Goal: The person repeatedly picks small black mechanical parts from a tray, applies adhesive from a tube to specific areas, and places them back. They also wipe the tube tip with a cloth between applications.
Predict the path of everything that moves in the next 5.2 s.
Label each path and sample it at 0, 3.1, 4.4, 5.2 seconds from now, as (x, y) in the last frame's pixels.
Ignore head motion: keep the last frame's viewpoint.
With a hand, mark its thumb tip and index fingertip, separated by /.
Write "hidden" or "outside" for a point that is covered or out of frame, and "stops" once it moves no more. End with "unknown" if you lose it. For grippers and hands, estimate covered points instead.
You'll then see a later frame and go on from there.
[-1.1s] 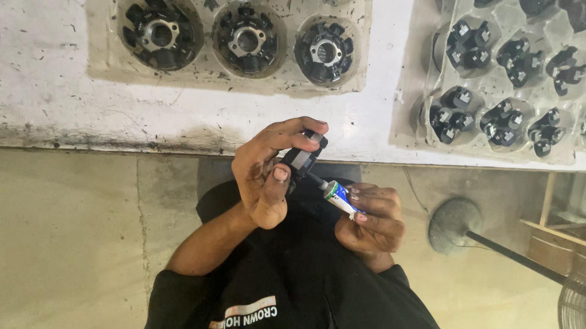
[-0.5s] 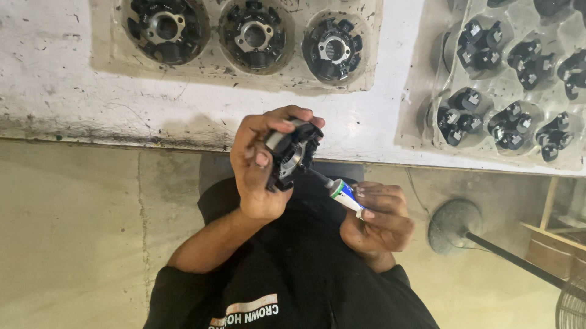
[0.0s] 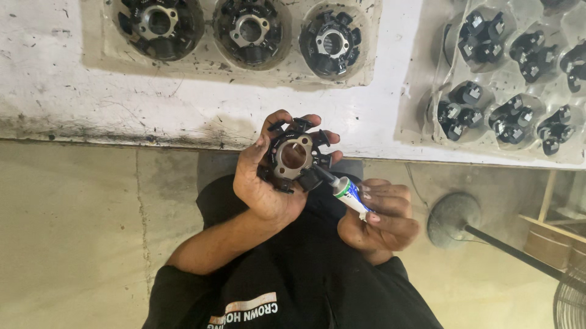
white and blue adhesive tube: (349, 194) (383, 145) (325, 199) (340, 192)
black stator with metal hub: hidden hidden (284, 161) (270, 152)
right hand: (349, 218)/(380, 213) (385, 154)/(406, 148) (332, 206)/(349, 214) (341, 189)/(371, 209)

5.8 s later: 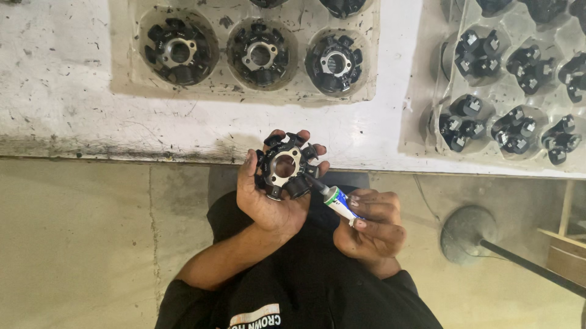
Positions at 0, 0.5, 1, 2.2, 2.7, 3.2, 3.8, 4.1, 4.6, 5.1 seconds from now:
white and blue adhesive tube: (340, 203) (335, 205) (330, 201) (372, 197) (366, 187) (402, 182) (348, 211) (344, 221) stops
black stator with metal hub: hidden hidden hidden hidden hidden hidden (276, 182) (294, 199) (304, 192) (300, 181)
left hand: (247, 153)/(283, 133) (251, 149)/(289, 136) (252, 138)/(294, 133) unknown
right hand: (344, 206)/(367, 219) (339, 207)/(363, 219) (338, 206)/(347, 217) (370, 201)/(398, 210) (367, 192)/(393, 200) (400, 195)/(430, 187) (348, 215)/(377, 223) (346, 219)/(373, 238) (348, 229)/(359, 241) (351, 228)/(362, 241)

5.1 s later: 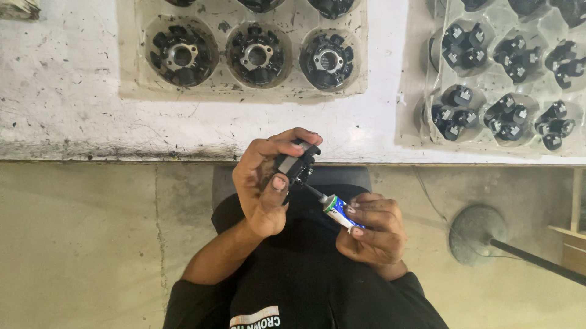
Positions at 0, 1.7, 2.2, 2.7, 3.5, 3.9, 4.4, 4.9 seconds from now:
white and blue adhesive tube: (339, 210) (368, 188) (371, 175) (380, 178) (358, 187) (346, 210) (336, 212) (340, 210)
black stator with metal hub: hidden hidden hidden hidden (151, 136) (280, 167) (299, 169) (300, 167)
right hand: (349, 217)/(360, 226) (368, 191)/(395, 202) (371, 179)/(398, 187) (380, 184)/(406, 193) (357, 192)/(382, 200) (346, 215)/(374, 222) (342, 218)/(354, 228) (346, 216)/(357, 223)

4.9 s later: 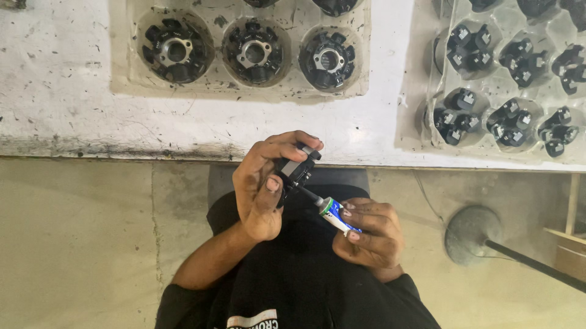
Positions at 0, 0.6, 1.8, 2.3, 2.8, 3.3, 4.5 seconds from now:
white and blue adhesive tube: (335, 214) (347, 215) (369, 179) (346, 157) (349, 160) (356, 167) (347, 203)
black stator with metal hub: hidden hidden hidden hidden hidden (280, 97) (307, 155)
left hand: (274, 178)/(299, 155) (250, 161)/(279, 132) unknown
right hand: (341, 220)/(352, 229) (342, 221)/(370, 233) (368, 182)/(395, 192) (344, 171)/(359, 169) (348, 171)/(361, 172) (357, 172)/(380, 174) (356, 205)/(371, 217)

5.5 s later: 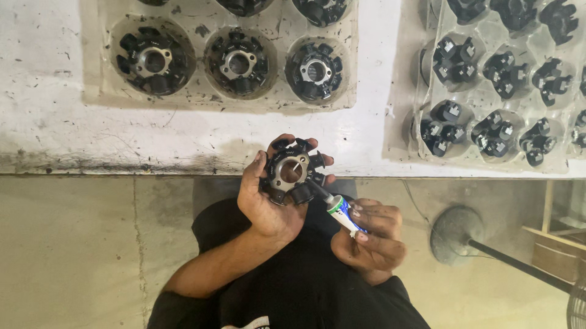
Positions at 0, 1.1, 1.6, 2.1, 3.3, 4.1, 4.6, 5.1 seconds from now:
white and blue adhesive tube: (342, 213) (384, 207) (349, 186) (380, 162) outside outside stops
black stator with metal hub: (292, 171) (310, 47) hidden hidden hidden hidden hidden hidden
clear plastic tray of stators: (233, 44) (233, 44) (233, 44) (233, 44) (233, 44) (233, 44) outside outside
left hand: (256, 153)/(292, 137) (284, 4)/outside unknown
right hand: (344, 217)/(367, 231) (383, 211)/(412, 223) (354, 192)/(376, 197) (379, 167)/(397, 165) (387, 88)/(400, 88) unknown

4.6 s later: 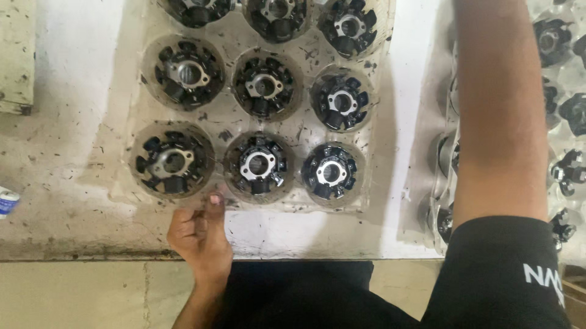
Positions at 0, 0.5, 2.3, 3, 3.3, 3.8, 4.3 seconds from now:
white and blue adhesive tube: (6, 201) (6, 201) (6, 201) (6, 201) outside (2, 218) (62, 240)
clear plastic tray of stators: (264, 87) (315, 92) hidden (441, 251) stops
left hand: (216, 200)/(214, 195) (217, 158)/(221, 156) (209, 238)/(205, 223) outside unknown

